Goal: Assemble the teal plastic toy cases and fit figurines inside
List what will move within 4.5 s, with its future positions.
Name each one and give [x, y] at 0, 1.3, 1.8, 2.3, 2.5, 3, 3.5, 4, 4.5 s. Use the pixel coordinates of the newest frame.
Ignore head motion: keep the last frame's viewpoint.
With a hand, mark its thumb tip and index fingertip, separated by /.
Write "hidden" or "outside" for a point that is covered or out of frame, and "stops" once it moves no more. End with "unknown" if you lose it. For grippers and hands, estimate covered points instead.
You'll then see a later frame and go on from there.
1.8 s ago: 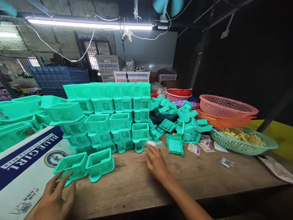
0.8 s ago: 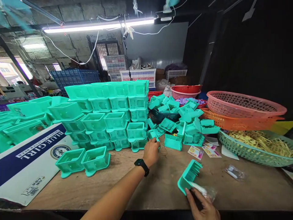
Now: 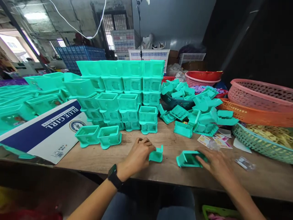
teal plastic case half with ribbed wall: [190, 159] [153, 157] [152, 156] [152, 155] [152, 155] [152, 156] [152, 155] stops
teal plastic case half with rounded tab: [156, 155] [141, 154] [143, 153] [143, 154] [143, 153] [145, 151] [144, 151] [144, 151] [143, 148]
left hand: [145, 154]/[156, 153] [150, 177]/[143, 144] [153, 177]/[143, 145] [153, 176]/[144, 146] [153, 176]/[144, 145] [153, 176]/[144, 145] [154, 180]/[143, 146] [154, 177]/[143, 146] [154, 182]/[142, 145]
right hand: [194, 153]/[192, 152] [151, 178]/[153, 145] [150, 178]/[152, 144] [151, 179]/[150, 144] [151, 177]/[150, 143] [150, 183]/[149, 145] [149, 184]/[150, 141] [152, 180]/[150, 141] [149, 177]/[149, 144]

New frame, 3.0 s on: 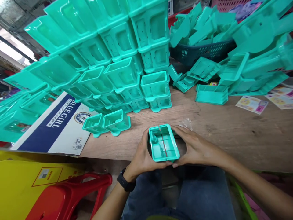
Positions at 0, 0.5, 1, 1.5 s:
left hand: [174, 164]/[156, 128] [176, 169]/[155, 128] [176, 165]/[156, 129] [176, 172]/[154, 128]

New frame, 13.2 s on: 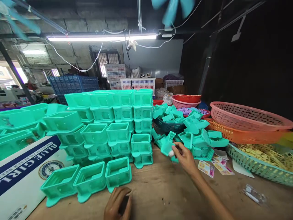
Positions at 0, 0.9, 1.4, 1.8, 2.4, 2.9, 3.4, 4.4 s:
teal plastic case half with rounded tab: [168, 145] [153, 204] [149, 209] [149, 211] [147, 209] [147, 210] [146, 209] [146, 212]
teal plastic case half with ribbed wall: [178, 153] [180, 160] [177, 209] [168, 207] [161, 207] [161, 209] [160, 209] [161, 211]
right hand: [170, 144]/[170, 147] [190, 165]/[186, 162] [166, 183]/[163, 183] [174, 219]/[168, 178] outside/[158, 181] outside/[156, 180] outside/[156, 181] outside/[159, 180]

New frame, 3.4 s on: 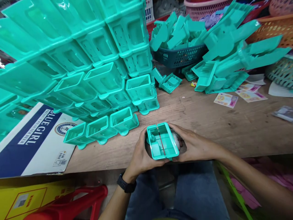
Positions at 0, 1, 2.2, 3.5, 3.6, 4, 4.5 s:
teal plastic case half with rounded tab: [155, 142] [155, 145] [154, 146] [151, 150] [151, 150] [151, 150] [148, 149]
teal plastic case half with ribbed wall: [168, 141] [169, 143] [170, 147] [165, 149] [165, 149] [165, 148] [163, 149]
left hand: [169, 160]/[152, 127] [169, 162]/[153, 128] [171, 170]/[152, 128] [168, 171]/[150, 131] [169, 172]/[150, 132] [169, 170]/[152, 132] [173, 179]/[146, 131]
right hand: [172, 160]/[162, 122] [170, 163]/[165, 121] [168, 166]/[162, 129] [165, 164]/[158, 128] [164, 165]/[158, 127] [165, 162]/[158, 125] [166, 161]/[161, 128]

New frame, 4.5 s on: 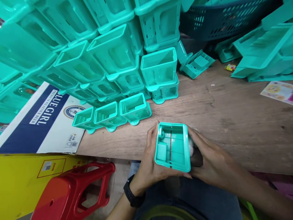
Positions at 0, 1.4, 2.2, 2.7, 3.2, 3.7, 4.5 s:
teal plastic case half with ribbed wall: [180, 147] [177, 147] [176, 145] [177, 154] [175, 156] [172, 158] [169, 158]
left hand: [193, 184]/[161, 124] [187, 170]/[161, 137] [186, 168]/[159, 137] [175, 173]/[157, 139] [177, 171]/[157, 140] [174, 169]/[156, 144] [172, 161]/[157, 139]
right hand: [182, 160]/[183, 123] [185, 170]/[169, 159] [189, 174]/[165, 169] [197, 128]/[176, 118] [184, 124]/[164, 129] [171, 137]/[162, 132] [166, 152]/[158, 139]

